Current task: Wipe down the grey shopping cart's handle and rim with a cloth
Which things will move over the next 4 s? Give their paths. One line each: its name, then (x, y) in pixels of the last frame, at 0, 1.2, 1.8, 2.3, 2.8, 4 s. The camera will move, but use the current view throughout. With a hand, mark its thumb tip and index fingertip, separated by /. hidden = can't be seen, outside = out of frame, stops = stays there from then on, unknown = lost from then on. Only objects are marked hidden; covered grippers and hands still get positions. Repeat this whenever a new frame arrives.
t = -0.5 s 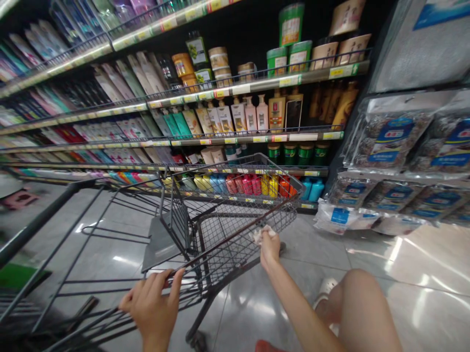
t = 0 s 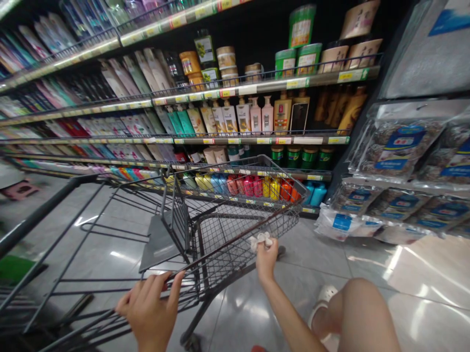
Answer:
white cloth: (260, 242) (252, 255) (248, 248) (252, 258) hidden (231, 263)
left hand: (181, 273)/(173, 276) (183, 272)/(175, 275) (184, 273)/(177, 276) (184, 274)/(177, 277) (186, 272)/(180, 277) (190, 270)/(182, 274)
right hand: (262, 238)/(265, 240) (251, 242)/(252, 248) (246, 246)/(249, 244) (251, 258)/(252, 254) unknown

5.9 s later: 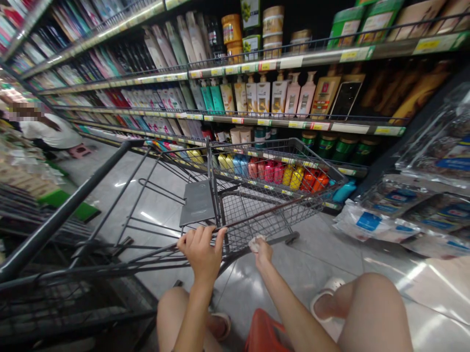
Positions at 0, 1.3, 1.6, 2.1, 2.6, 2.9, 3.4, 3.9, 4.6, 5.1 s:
grey shopping cart: (214, 205) (213, 205) (212, 204) (214, 204) (210, 202) (204, 200) (202, 199) (203, 199) (203, 199) (206, 197)
white cloth: hidden (255, 235) (238, 237) (249, 239) (260, 230) (249, 231) (267, 232) (264, 235) (288, 223) (281, 213)
left hand: (223, 228)/(216, 230) (224, 230)/(218, 231) (225, 229)/(218, 232) (224, 228)/(217, 230) (215, 225)/(209, 228) (206, 223)/(201, 226) (190, 225)/(192, 226) (181, 229)/(185, 228) (187, 222)/(188, 215) (252, 215)/(251, 207)

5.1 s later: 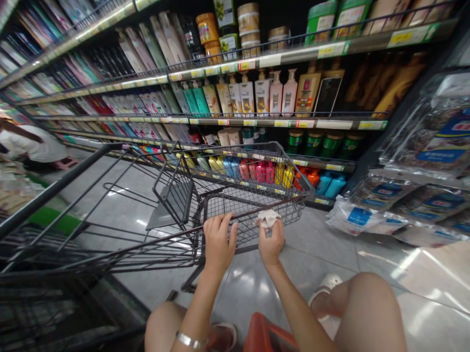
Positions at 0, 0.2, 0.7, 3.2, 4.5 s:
white cloth: (268, 218) (267, 223) (269, 226) hidden (268, 243)
left hand: (235, 224)/(234, 215) (236, 219)/(235, 218) (237, 218)/(234, 218) (239, 222)/(238, 220) (244, 226)/(242, 224)

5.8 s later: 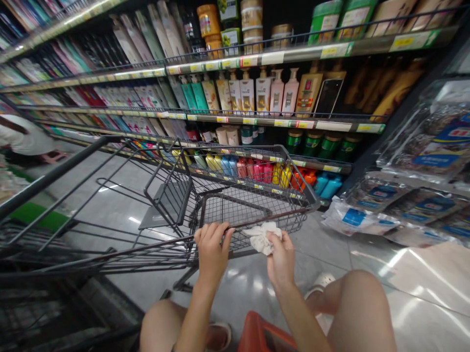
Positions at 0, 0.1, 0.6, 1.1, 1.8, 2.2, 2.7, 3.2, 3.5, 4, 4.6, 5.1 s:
grey shopping cart: (181, 208) (181, 207) (190, 206) (190, 207) (181, 210) (179, 208) (179, 205) (177, 208) (179, 206) (179, 208) (181, 206) (183, 206)
white cloth: (263, 237) (270, 231) (266, 237) (302, 233) (273, 237) (308, 234) (292, 242) (293, 245) (293, 242) (304, 249) (297, 237) (295, 243)
left hand: (231, 229)/(230, 228) (230, 231)/(230, 229) (229, 231)/(228, 229) (229, 232)/(227, 229) (224, 233)/(220, 230) (214, 238)/(209, 237) (210, 237)/(206, 237) (211, 237)/(207, 236) (213, 236)/(210, 235) (216, 234)/(213, 232) (285, 231)/(280, 222) (283, 227)/(278, 225)
right hand: (266, 233)/(268, 232) (268, 235)/(266, 233) (268, 243)/(258, 237) (299, 235)/(299, 232) (271, 233)/(272, 233) (305, 233)/(307, 230) (295, 245)/(292, 236) (292, 247)/(294, 246) (294, 251)/(291, 244) (305, 253)/(304, 244) (295, 238)/(288, 226) (291, 244)/(291, 242)

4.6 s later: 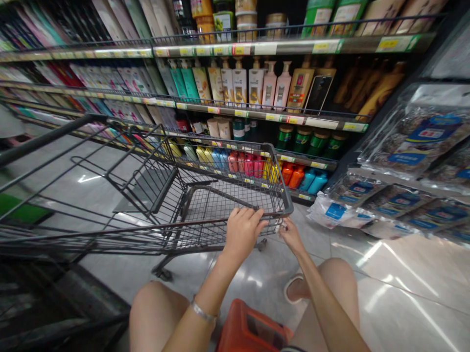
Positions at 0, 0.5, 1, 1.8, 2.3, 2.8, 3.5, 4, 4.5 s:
white cloth: (281, 228) (278, 233) (271, 233) (260, 229) (260, 237) (265, 247) (258, 231) (259, 239) (255, 239)
left hand: (267, 221)/(263, 212) (266, 217)/(262, 215) (265, 215)/(262, 211) (259, 216)/(262, 213) (258, 217)/(261, 212) (259, 218)/(261, 212) (256, 218)/(259, 208) (234, 219)/(236, 210) (235, 219)/(237, 211)
right hand: (279, 229)/(273, 218) (274, 234)/(275, 233) (268, 225)/(273, 227) (255, 234)/(252, 229) (261, 243)/(255, 236) (259, 245)/(263, 245) (254, 227)/(257, 227) (257, 236)/(260, 234) (255, 229)/(256, 232)

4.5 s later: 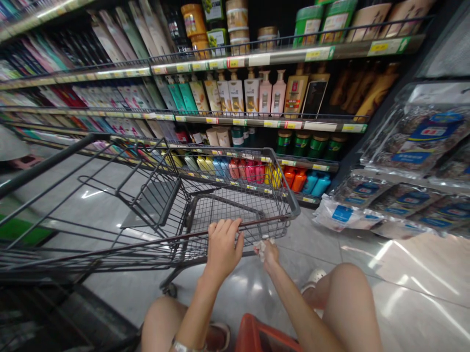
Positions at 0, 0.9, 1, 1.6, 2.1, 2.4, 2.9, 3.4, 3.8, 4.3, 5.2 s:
grey shopping cart: (169, 205) (158, 213) (158, 213) (164, 209) (172, 206) (173, 207) (169, 209) (167, 212) (164, 209) stops
white cloth: (263, 248) (255, 235) (258, 236) (313, 204) (288, 223) (294, 206) (288, 202) (285, 230) (246, 253) (248, 238) (286, 229)
left hand: (241, 232)/(242, 223) (242, 229)/(243, 219) (242, 229)/(244, 219) (240, 233)/(242, 224) (240, 239)/(239, 231) (237, 245)/(237, 235) (234, 244)/(234, 237) (232, 240)/(235, 238) (229, 241)/(234, 240) (226, 249)/(236, 237) (225, 249)/(234, 236)
right hand: (262, 238)/(263, 241) (257, 226)/(253, 226) (258, 225)/(254, 224) (310, 210)/(317, 196) (293, 234)/(283, 222) (298, 213)/(290, 208) (295, 205)/(286, 200) (291, 249)/(277, 232) (255, 264)/(240, 250) (260, 256)/(244, 227) (284, 234)/(294, 223)

